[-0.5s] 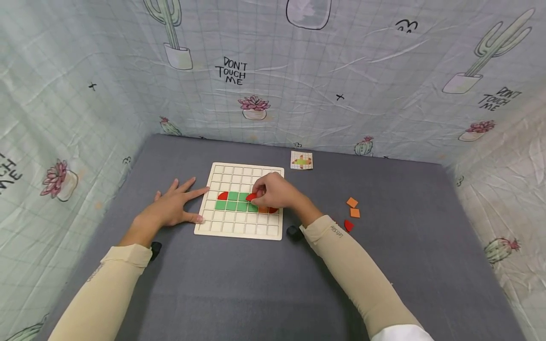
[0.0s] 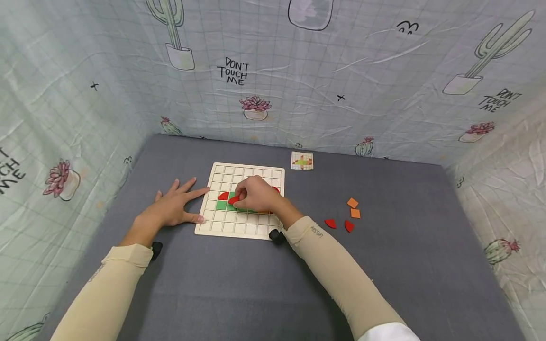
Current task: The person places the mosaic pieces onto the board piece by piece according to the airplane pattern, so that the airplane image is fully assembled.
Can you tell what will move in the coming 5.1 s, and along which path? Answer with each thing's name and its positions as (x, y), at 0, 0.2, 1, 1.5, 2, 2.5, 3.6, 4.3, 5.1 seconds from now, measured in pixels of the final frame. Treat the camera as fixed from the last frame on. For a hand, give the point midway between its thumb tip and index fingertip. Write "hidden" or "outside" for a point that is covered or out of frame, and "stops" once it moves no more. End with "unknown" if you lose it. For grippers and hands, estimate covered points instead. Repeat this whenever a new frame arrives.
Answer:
red quarter-circle mosaic piece: (234, 200) (230, 201) (214, 203) (210, 204) stops
orange square mosaic piece: (352, 203) (352, 203) (352, 203) (352, 203) (352, 203) (352, 203) hidden (352, 203) (327, 197)
right hand: (234, 204) (230, 205) (214, 206) (210, 206) (209, 206) (211, 203) (325, 190) (350, 205) (327, 199)

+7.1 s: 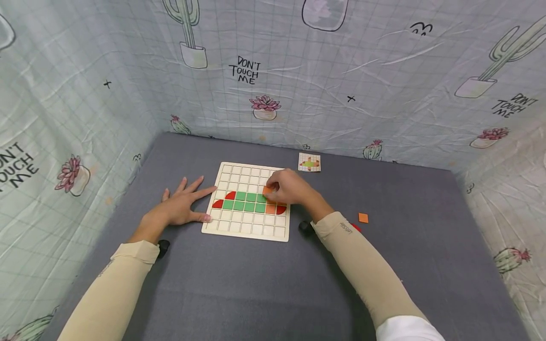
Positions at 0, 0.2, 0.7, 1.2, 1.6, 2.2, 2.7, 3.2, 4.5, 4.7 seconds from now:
orange square mosaic piece: (268, 190) (264, 190) (256, 189) stops
red quarter-circle mosaic piece: (338, 225) (338, 225) (338, 225) (338, 225) (338, 225) (338, 225) (338, 225) (338, 225) (330, 219) (325, 217)
right hand: (263, 194) (259, 193) (251, 191) (250, 191) (249, 190) (257, 187) (310, 203) (335, 225) (329, 224) (325, 221)

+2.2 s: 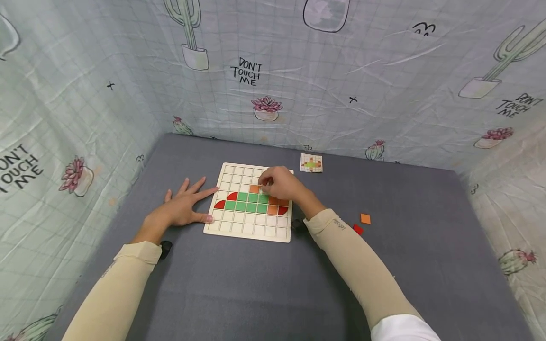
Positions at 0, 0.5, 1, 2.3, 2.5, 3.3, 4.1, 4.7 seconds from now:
red quarter-circle mosaic piece: (340, 226) (340, 226) (340, 226) (332, 221) (327, 218) (305, 206) (288, 199) (277, 194)
right hand: (258, 188) (311, 203) (337, 226) (331, 225) (327, 222) (305, 210) (287, 202) (277, 197)

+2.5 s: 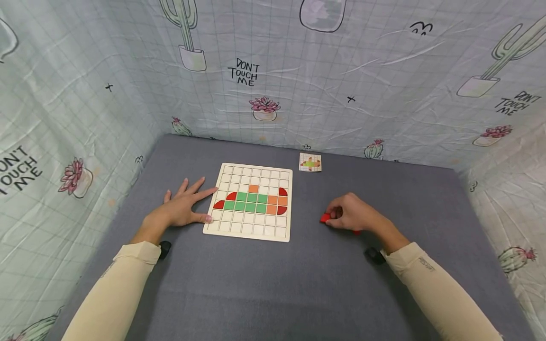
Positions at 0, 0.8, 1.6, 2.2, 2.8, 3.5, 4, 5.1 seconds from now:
red quarter-circle mosaic piece: (325, 218) (304, 205) (286, 199) (276, 194) (269, 187) (256, 180) stops
right hand: (326, 221) (304, 209) (286, 202) (276, 197) (268, 191) (255, 183) (254, 183) (309, 192)

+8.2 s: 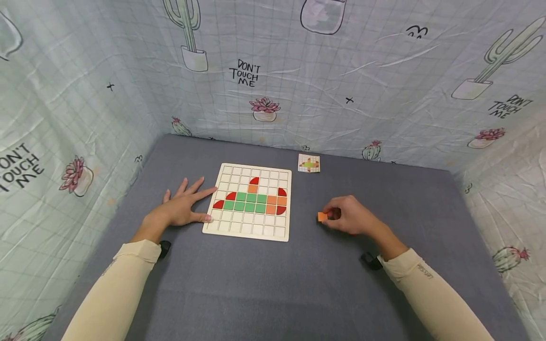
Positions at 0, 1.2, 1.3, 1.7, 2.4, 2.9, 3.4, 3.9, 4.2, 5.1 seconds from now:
orange square mosaic piece: (322, 217) (289, 218) (286, 217) (274, 216) (254, 217) (249, 216) stops
right hand: (322, 221) (288, 221) (285, 220) (273, 219) (253, 221) (248, 220) (247, 221) (248, 219) (263, 215) (352, 231)

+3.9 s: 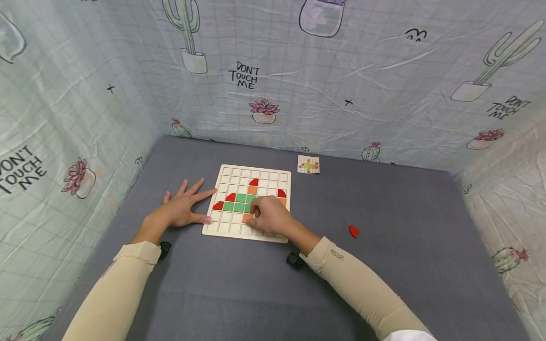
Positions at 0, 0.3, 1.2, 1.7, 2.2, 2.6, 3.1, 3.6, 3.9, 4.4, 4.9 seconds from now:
red quarter-circle mosaic piece: (353, 231) (353, 231) (354, 229) (355, 230) (352, 230) (344, 229) (329, 229) (317, 229) (307, 229) (289, 231) (273, 233)
right hand: (247, 220) (263, 216) (352, 232) (355, 235) (353, 235) (345, 235) (330, 234) (317, 233) (307, 234) (290, 236) (273, 238)

